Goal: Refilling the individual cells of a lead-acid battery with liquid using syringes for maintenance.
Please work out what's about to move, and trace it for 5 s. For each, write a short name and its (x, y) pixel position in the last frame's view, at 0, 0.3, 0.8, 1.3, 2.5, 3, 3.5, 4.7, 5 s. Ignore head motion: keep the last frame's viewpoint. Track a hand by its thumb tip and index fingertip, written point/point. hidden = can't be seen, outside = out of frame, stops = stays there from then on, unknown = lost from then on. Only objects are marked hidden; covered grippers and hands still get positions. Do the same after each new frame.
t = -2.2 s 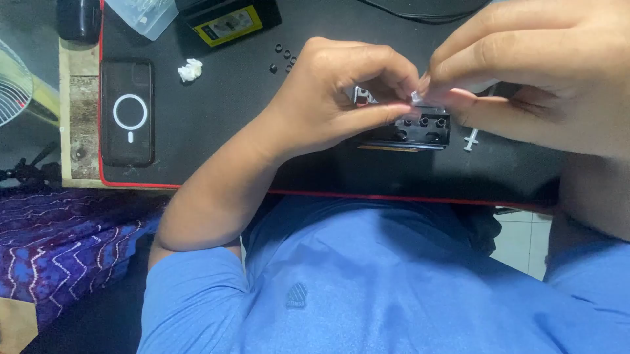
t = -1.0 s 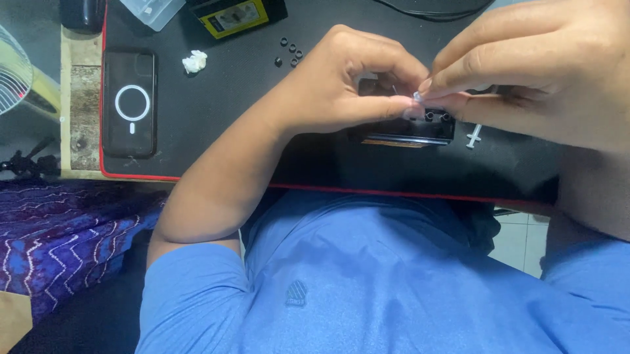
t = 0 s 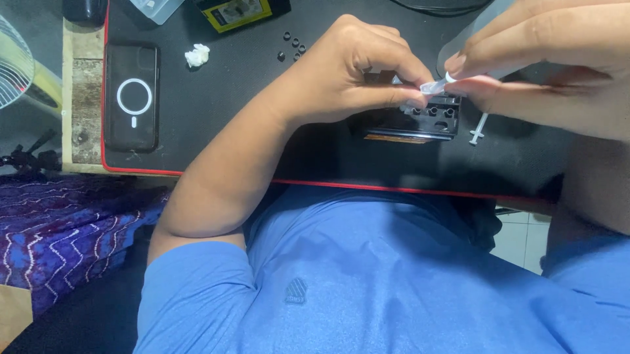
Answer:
clear syringe with white plunger: (430, 89) (432, 89) (433, 87) (432, 87) (432, 87) (435, 83) (438, 81) (441, 74) (445, 74)
left hand: (427, 103)/(434, 97) (426, 104)/(433, 96) (426, 103)/(433, 97) (424, 101)/(429, 96) (427, 96)/(458, 90) (430, 97)/(453, 95) (437, 89)/(456, 89) (440, 86)/(458, 87) (443, 86)/(461, 89)
right hand: (462, 96)/(451, 71) (478, 101)/(464, 59) (495, 60)/(503, 60) (519, 70)/(521, 38) (497, 67)/(505, 42) (498, 77)/(526, 31) (515, 70)/(510, 50) (561, 183)/(532, 156) (507, 150)/(479, 128)

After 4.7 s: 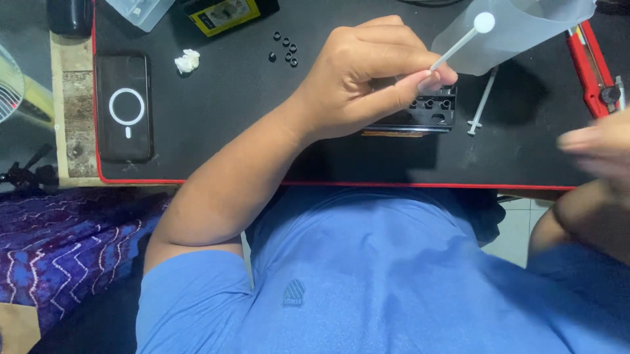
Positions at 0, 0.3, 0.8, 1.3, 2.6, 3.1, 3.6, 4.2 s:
clear syringe with white plunger: (485, 96) (485, 96) (489, 102) (574, 130) (496, 107) (489, 114) (497, 112) (495, 113)
left hand: (434, 80)/(452, 80) (437, 80)/(454, 82) (433, 84)/(454, 80) (434, 84)/(454, 81) (440, 81)/(459, 81) (442, 78)/(459, 81) (441, 80)/(462, 88) (442, 83)/(464, 90)
right hand: (561, 170)/(530, 144) (505, 139)/(475, 119) (490, 128)/(480, 120) (597, 128)/(591, 105) (495, 83)/(528, 64) (495, 84)/(519, 66) (494, 72)/(526, 68) (492, 73)/(523, 67)

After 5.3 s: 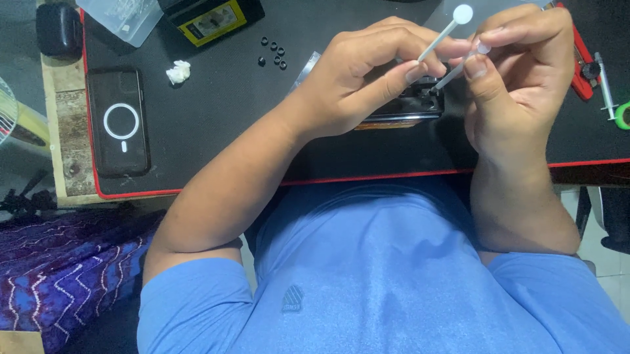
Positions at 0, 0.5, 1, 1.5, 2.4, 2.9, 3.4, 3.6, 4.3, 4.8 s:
left hand: (424, 70)/(443, 77) (421, 71)/(440, 82) (421, 71)/(434, 86) (421, 70)/(440, 78) (419, 62)/(437, 65) (421, 73)/(441, 55) (360, 36)/(368, 19) (351, 92)/(352, 91) (465, 158)/(465, 120) (464, 139)/(449, 78)
right hand: (471, 57)/(496, 42) (471, 58)/(498, 43) (471, 56)/(499, 43) (470, 57)/(498, 44) (470, 60)/(500, 46) (469, 58)/(499, 48) (471, 59)/(501, 47) (469, 60)/(499, 47) (459, 58)/(487, 45) (459, 56)/(482, 44)

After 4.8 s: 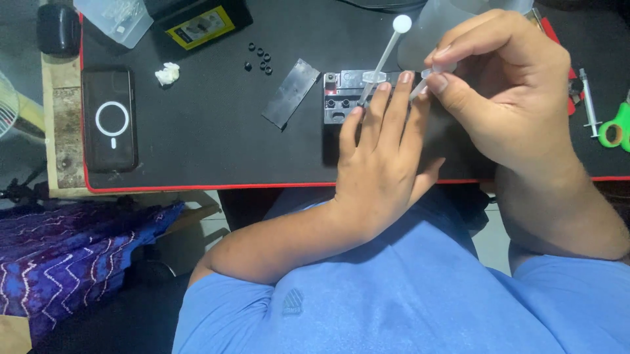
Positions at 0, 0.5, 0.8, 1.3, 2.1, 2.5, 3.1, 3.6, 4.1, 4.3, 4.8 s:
clear syringe with white plunger: (423, 84) (428, 75) (429, 74) (431, 73) (444, 70) (443, 71) (438, 71) (440, 69) (438, 72) (439, 71) (444, 66)
left hand: (438, 151)/(420, 91) (459, 163)/(441, 91) (463, 167)/(435, 90) (458, 140)/(440, 84) (447, 132)/(439, 79) (447, 136)/(439, 80) (455, 157)/(441, 121) (413, 218)/(396, 202) (402, 89)/(386, 18) (433, 83)/(414, 23) (433, 75)/outside
right hand: (425, 70)/(444, 61) (427, 71)/(444, 63) (427, 68)/(445, 60) (429, 70)/(447, 59) (504, 24)/(508, 22) (516, 13)/(503, 29) (510, 14)/(491, 7) (509, 3)/(483, 18) (494, 9)/(482, 6) (503, 17)/(491, 4) (498, 25)/(491, 1)

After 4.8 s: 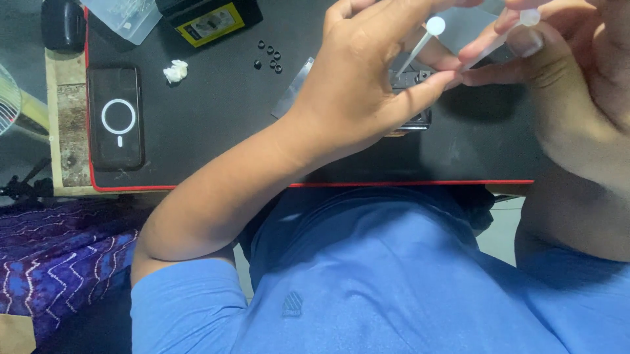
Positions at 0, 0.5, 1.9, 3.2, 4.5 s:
left hand: (451, 78)/(462, 1) (455, 75)/(467, 17) (428, 111)/(440, 31) (332, 53)/(339, 23) (337, 59)/(342, 35)
right hand: (521, 28)/(514, 4) (487, 58)/(528, 9) (476, 56)/(514, 25) (475, 60)/(516, 28) (483, 65)/(507, 24)

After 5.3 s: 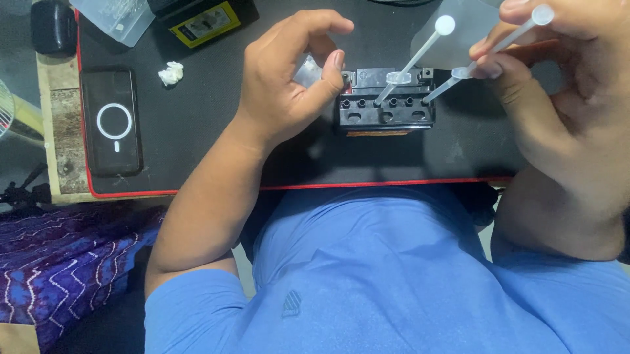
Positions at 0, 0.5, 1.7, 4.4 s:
clear syringe with white plunger: (465, 73) (464, 73) (467, 74) outside
left hand: (340, 56)/(346, 32) (341, 58)/(347, 33) (345, 64)/(352, 49) (338, 68)/(345, 49)
right hand: (489, 60)/(527, 18) (488, 57)/(518, 17) (452, 86)/(497, 27) (579, 1)/outside

